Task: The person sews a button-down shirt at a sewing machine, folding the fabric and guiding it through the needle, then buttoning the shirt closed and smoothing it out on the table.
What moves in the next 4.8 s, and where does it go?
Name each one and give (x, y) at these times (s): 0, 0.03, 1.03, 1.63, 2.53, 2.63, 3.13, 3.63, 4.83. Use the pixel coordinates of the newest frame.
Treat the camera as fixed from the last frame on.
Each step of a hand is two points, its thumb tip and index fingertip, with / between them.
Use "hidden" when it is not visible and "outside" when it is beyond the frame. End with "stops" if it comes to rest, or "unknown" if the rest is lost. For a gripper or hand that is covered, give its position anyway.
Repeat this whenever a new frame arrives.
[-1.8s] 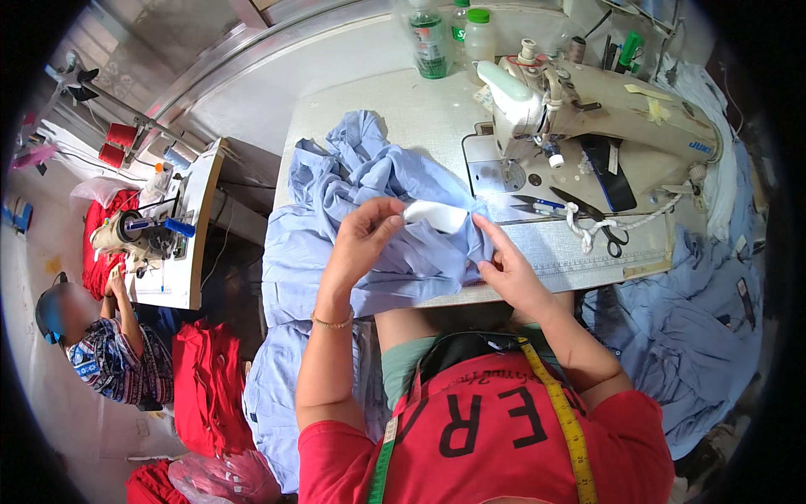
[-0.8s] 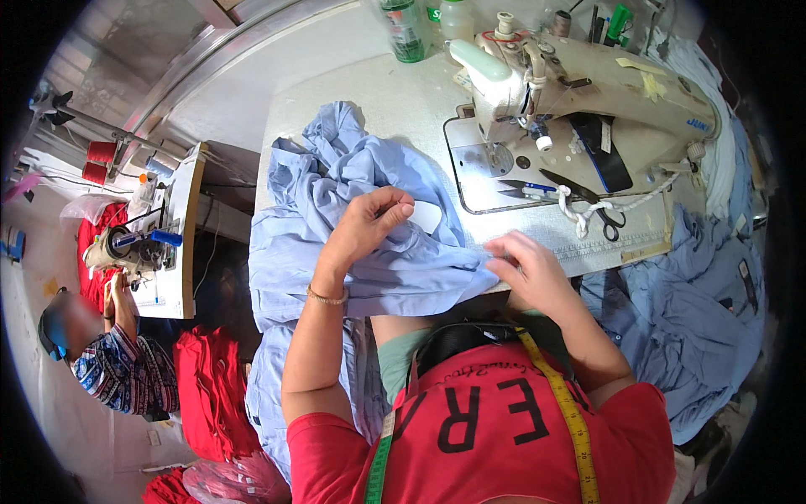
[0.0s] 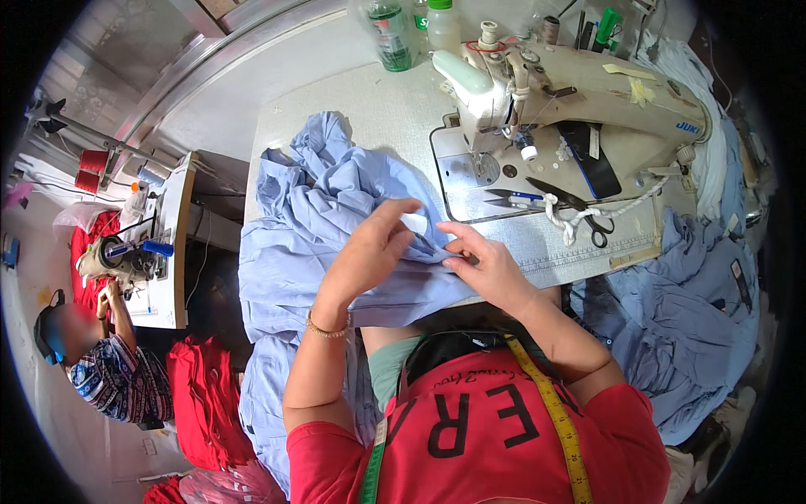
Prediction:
small thread snips: (511, 199) (511, 199) (511, 199) (510, 198) (476, 203) (474, 202) (474, 203) (486, 206) (512, 232)
left hand: (409, 241)/(419, 215) (410, 243)/(422, 215) (435, 275)/(429, 249) (435, 263)/(435, 266) (446, 206)/(453, 207) (445, 205)/(453, 206) (446, 207)/(454, 209) (420, 199)/(428, 204) (409, 218)/(418, 229)
right hand: (448, 263)/(438, 225) (448, 264)/(438, 227) (448, 262)/(442, 225) (537, 219)/(519, 195) (479, 217)/(486, 202) (478, 214)/(487, 202) (478, 213)/(489, 205) (472, 229)/(472, 201) (505, 248)/(505, 229)

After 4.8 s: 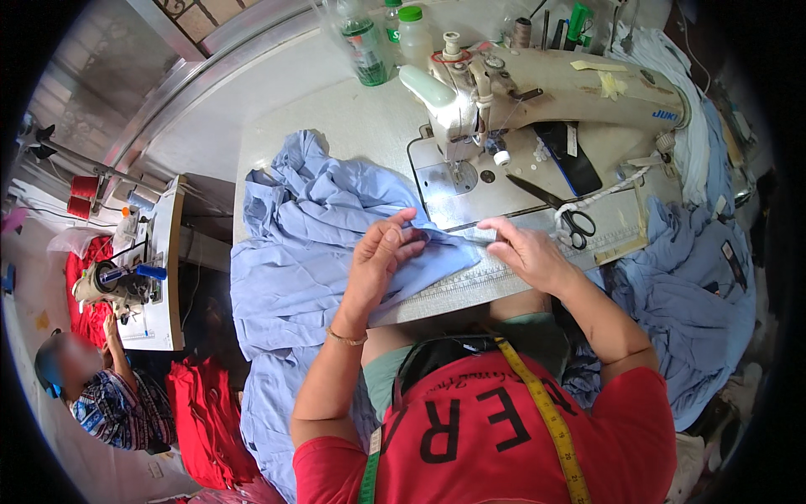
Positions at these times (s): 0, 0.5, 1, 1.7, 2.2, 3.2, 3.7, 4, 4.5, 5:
light blue button-down shirt: (331, 237) (329, 236) (330, 235) (334, 238) (329, 235) (281, 241) (254, 204) (316, 233) (400, 271) (424, 268)
small thread snips: (494, 236) (450, 234) (445, 235) (512, 200) (523, 211) stops
left hand: (392, 229)/(402, 239) (397, 256)/(405, 266) (419, 265)/(419, 272) (439, 354)/(444, 349) (406, 256)/(401, 235) (148, 258)/(149, 221) unknown
right hand: (489, 252)/(488, 233) (436, 247)/(433, 233) (436, 245)/(445, 232) (522, 209)/(510, 194) (424, 232)/(423, 220) (384, 193)/(366, 184) outside unknown

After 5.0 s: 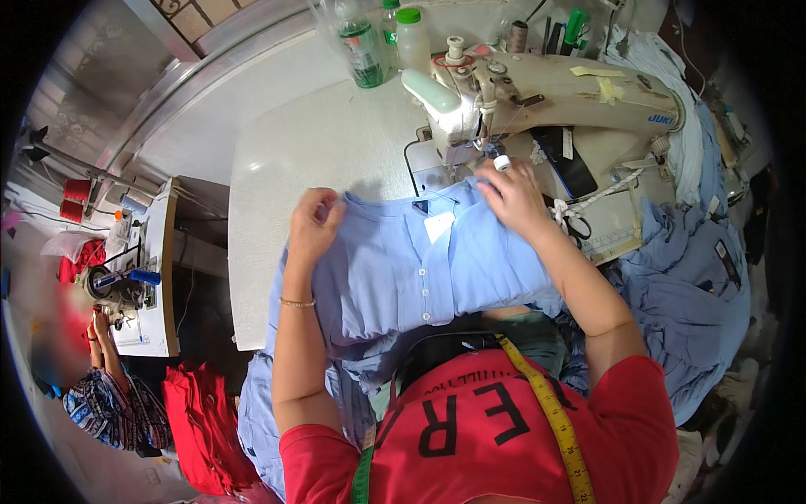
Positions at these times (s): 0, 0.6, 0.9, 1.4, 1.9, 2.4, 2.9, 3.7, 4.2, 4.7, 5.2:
left hand: (339, 215)/(336, 205) (383, 236)/(373, 221) (383, 233)/(374, 220) (388, 219)/(383, 212) (352, 192)/(352, 190) (353, 207)/(347, 191) (394, 237)/(388, 213) (397, 233)/(397, 212) (417, 215)/(415, 209) (401, 213)/(399, 206) (402, 215)/(397, 208)
right hand: (480, 190)/(482, 179) (456, 220)/(457, 217) (443, 222)/(437, 221) (433, 224)/(435, 218) (433, 223)/(435, 217) (432, 222)/(433, 216) (431, 224)/(428, 214) (422, 212)/(425, 208) stops

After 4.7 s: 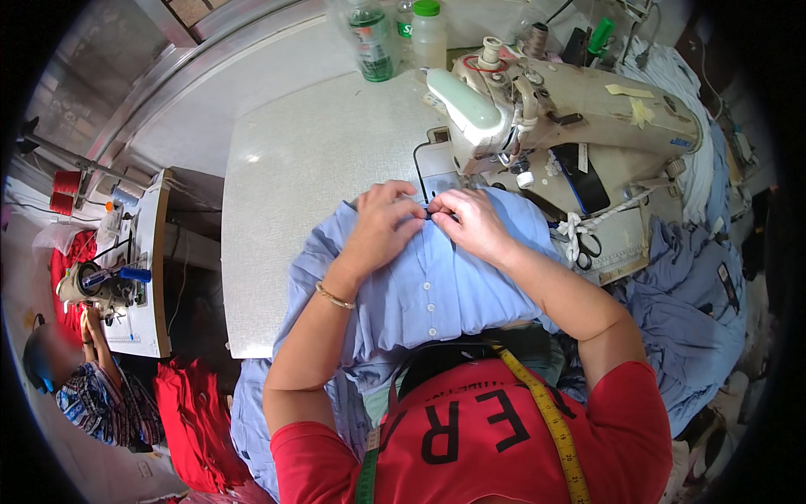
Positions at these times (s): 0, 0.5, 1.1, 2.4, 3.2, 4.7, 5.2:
left hand: (412, 220)/(410, 212) (413, 221)/(408, 214) (417, 231)/(415, 218) (419, 313)/(408, 279) (437, 329)/(428, 305) (440, 333)/(431, 311) (440, 334)/(432, 310)
right hand: (436, 217)/(436, 213) (435, 218)/(436, 213) (433, 222)/(436, 215) (428, 220)/(432, 212) (421, 229)/(426, 220) (419, 225)/(420, 221) (411, 226)/(413, 222)

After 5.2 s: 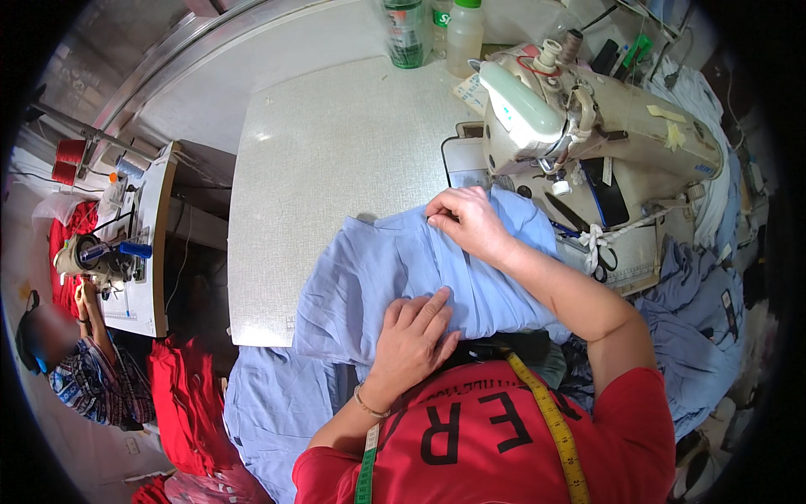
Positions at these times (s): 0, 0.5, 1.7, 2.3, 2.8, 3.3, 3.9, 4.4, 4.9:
light blue button-down shirt: (428, 273) (427, 273) (427, 273) (426, 273) (427, 272) (426, 274) (413, 283) stops
left hand: (453, 334)/(448, 310) (453, 307)/(439, 277) (452, 315)/(442, 290) (450, 314)/(441, 285) (445, 294)/(431, 255) (371, 293)/(362, 271) (339, 301)/(315, 259) (334, 303)/(317, 267) (346, 306)/(320, 272)
right hand: (432, 221)/(435, 217) (434, 222)/(435, 217) (429, 224)/(435, 220) (430, 225)/(431, 222) (433, 219)/(432, 216) (436, 211)/(432, 209) (431, 234)/(424, 224) (434, 238)/(413, 241) (434, 242)/(410, 246)

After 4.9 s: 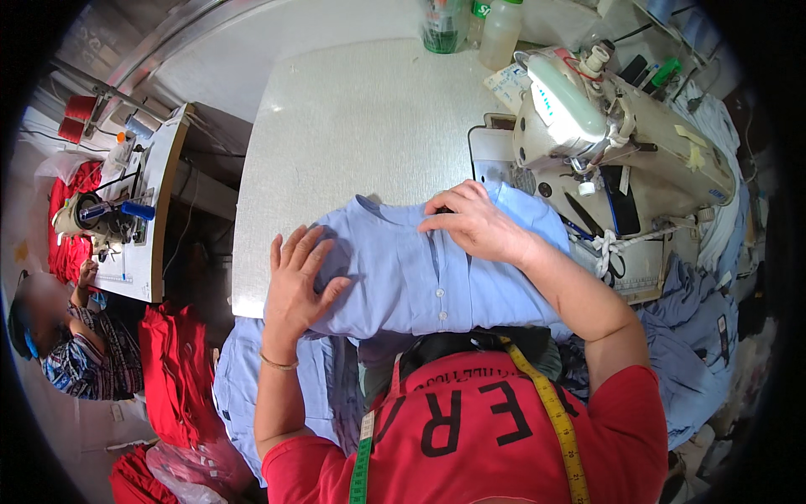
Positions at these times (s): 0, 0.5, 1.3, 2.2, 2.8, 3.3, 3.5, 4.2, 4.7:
left hand: (356, 284)/(332, 246) (441, 328)/(434, 289) (435, 327)/(432, 297) (439, 326)/(437, 298) (440, 327)/(439, 300) (442, 327)/(440, 299) (441, 328)/(440, 299) (441, 328)/(440, 299) (447, 335)/(446, 310)
right hand: (452, 228)/(428, 229) (450, 227)/(428, 226) (456, 210)/(427, 194) (449, 233)/(438, 221) (434, 236)/(433, 230) (430, 232)/(426, 224) (431, 232)/(426, 229) stops

